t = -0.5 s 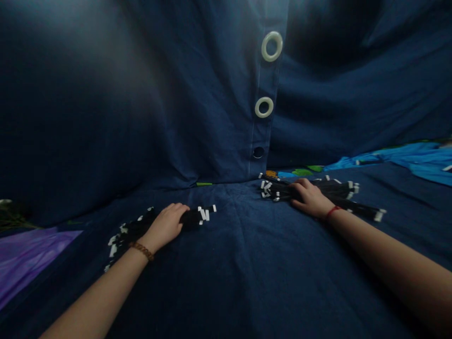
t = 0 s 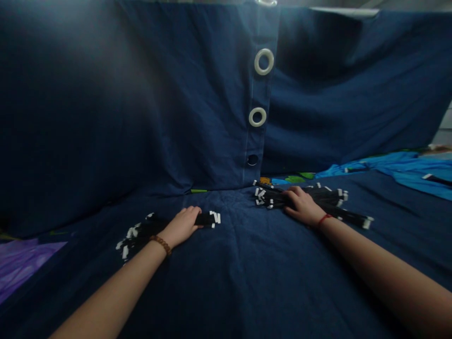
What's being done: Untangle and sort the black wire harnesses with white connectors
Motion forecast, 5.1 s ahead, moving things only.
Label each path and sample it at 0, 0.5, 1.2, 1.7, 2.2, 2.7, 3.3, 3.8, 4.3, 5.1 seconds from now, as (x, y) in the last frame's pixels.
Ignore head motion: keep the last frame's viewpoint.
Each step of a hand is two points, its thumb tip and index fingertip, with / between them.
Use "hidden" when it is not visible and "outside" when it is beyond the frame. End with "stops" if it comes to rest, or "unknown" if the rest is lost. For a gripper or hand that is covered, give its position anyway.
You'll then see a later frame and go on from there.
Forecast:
small bundle of black wire harnesses with white connectors: (169, 227) (178, 223) (172, 230) (161, 210) (150, 211) stops
single black wire harness with wide white connector: hidden hidden hidden hidden (148, 217) (142, 225) (127, 244) (179, 238) (182, 235) (176, 226)
left hand: (202, 223)/(202, 218) (197, 222)/(204, 218) (198, 223)/(203, 221) (161, 213)/(164, 206) (188, 212)/(189, 206) unknown
right hand: (284, 202)/(281, 194) (258, 206)/(256, 188) (220, 222)/(218, 216) (223, 221)/(219, 218) (220, 226)/(216, 224) (219, 228)/(215, 226) (219, 231)/(211, 230) (208, 276)/(186, 282) (213, 249)/(203, 240) (242, 245)/(235, 255)

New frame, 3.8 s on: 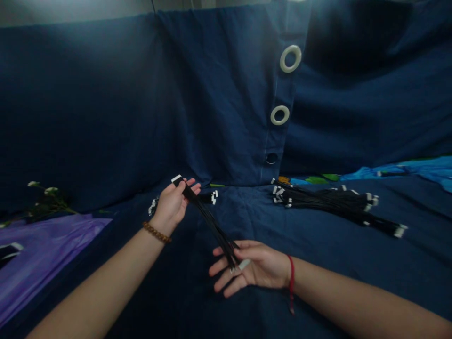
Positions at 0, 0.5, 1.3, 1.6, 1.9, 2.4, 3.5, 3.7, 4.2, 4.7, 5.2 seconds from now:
single black wire harness with wide white connector: (208, 221) (208, 220) (205, 211) (215, 216) (222, 188) (221, 209) (195, 176) (202, 181) (227, 220) (231, 223) (242, 214)
left hand: (187, 181)/(189, 180) (216, 215)/(214, 205) (211, 207)/(216, 202) (224, 221)/(230, 214) (235, 198)/(243, 188) (226, 183)/(230, 179) (188, 164)/(188, 149) (192, 166)/(193, 155) (239, 203)/(235, 200) (236, 195)/(238, 198) (225, 185)/(227, 190)
right hand: (233, 253)/(214, 256) (236, 234)/(226, 227) (263, 233)/(257, 241) (246, 257)/(239, 255) (242, 197)/(237, 190) (234, 207)/(234, 208) (237, 191)/(228, 194) (239, 196)/(234, 200) (237, 195)/(235, 195) (233, 203)/(247, 204) (256, 179)/(258, 185)

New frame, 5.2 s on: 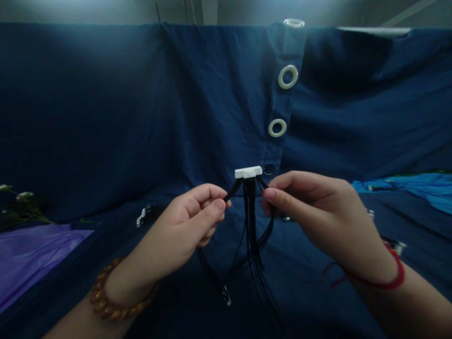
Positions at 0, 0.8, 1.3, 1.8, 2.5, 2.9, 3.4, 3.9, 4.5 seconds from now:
single black wire harness with wide white connector: (249, 235) (262, 219) (251, 247) (251, 250) (251, 256) (248, 260) (235, 252) (232, 213) (229, 227)
left hand: (228, 201)/(230, 206) (226, 202)/(230, 206) (240, 214)/(250, 200) (238, 214)/(238, 211) (235, 218)/(240, 214) (250, 240)/(250, 217) (235, 206)/(238, 209) (227, 203)/(228, 217) (230, 197)/(233, 209)
right hand: (264, 194)/(266, 201) (280, 173)/(283, 183) (253, 200)/(258, 208) (241, 223)/(250, 212) (248, 215)/(252, 211) (242, 219)/(247, 216) (252, 205)/(250, 209) (269, 184)/(268, 185) (227, 236)/(224, 229)

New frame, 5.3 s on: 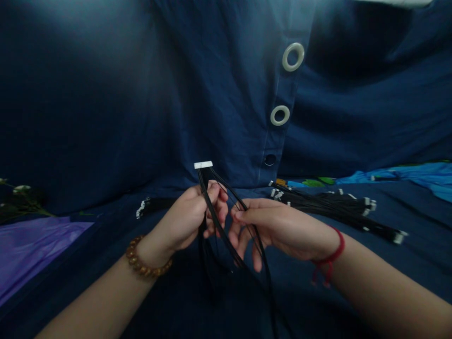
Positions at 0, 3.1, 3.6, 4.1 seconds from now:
single black wire harness with wide white connector: (227, 235) (239, 278) (252, 295) (253, 298)
left hand: (224, 185)/(229, 198) (220, 238)/(234, 238) (224, 241)/(235, 239) (230, 248)/(234, 238)

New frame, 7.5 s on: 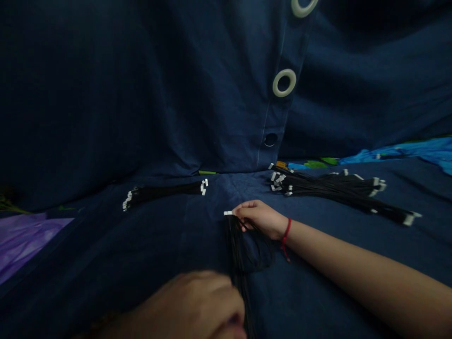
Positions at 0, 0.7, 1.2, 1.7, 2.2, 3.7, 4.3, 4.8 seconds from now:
single black wire harness with wide white connector: (244, 252) (247, 274) (247, 268) (251, 267) (237, 276) (238, 262) (235, 261) (228, 253)
left hand: (249, 321)/(259, 321) (240, 257)/(234, 234) (231, 231)/(221, 252) (225, 217)/(232, 231) (232, 234)/(231, 242) (235, 242)/(237, 240) (233, 241)/(235, 230) (230, 241)/(238, 225)
right hand: (231, 210)/(228, 213) (229, 230)/(230, 237) (228, 235)/(232, 243) (227, 231)/(232, 245) (227, 238)/(235, 234) (229, 232)/(241, 235) (226, 236)/(235, 237) (274, 271)/(243, 226)

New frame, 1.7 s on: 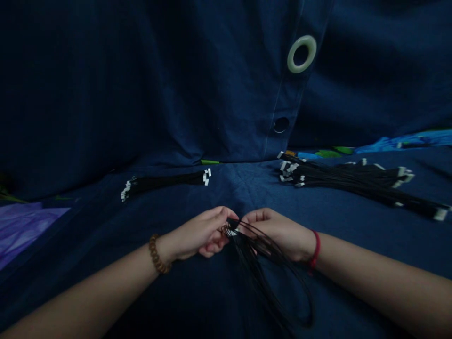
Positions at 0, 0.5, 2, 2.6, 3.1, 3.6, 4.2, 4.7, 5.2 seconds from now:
single black wire harness with wide white connector: (261, 266) (246, 275) (247, 259) (243, 259) (235, 250) (235, 243) (237, 245) stops
left hand: (232, 209)/(238, 224) (240, 228)/(238, 236) (243, 237)/(244, 234) (241, 235)/(243, 223) (238, 236)/(246, 218) (236, 227)/(240, 210) (239, 229)/(244, 213) stops
right hand: (234, 225)/(239, 239) (234, 232)/(243, 228) (236, 226)/(249, 230) (233, 231)/(242, 231) (290, 271)/(253, 219) (258, 252)/(262, 264) (250, 243)/(251, 257) (320, 149)/(289, 167) unknown

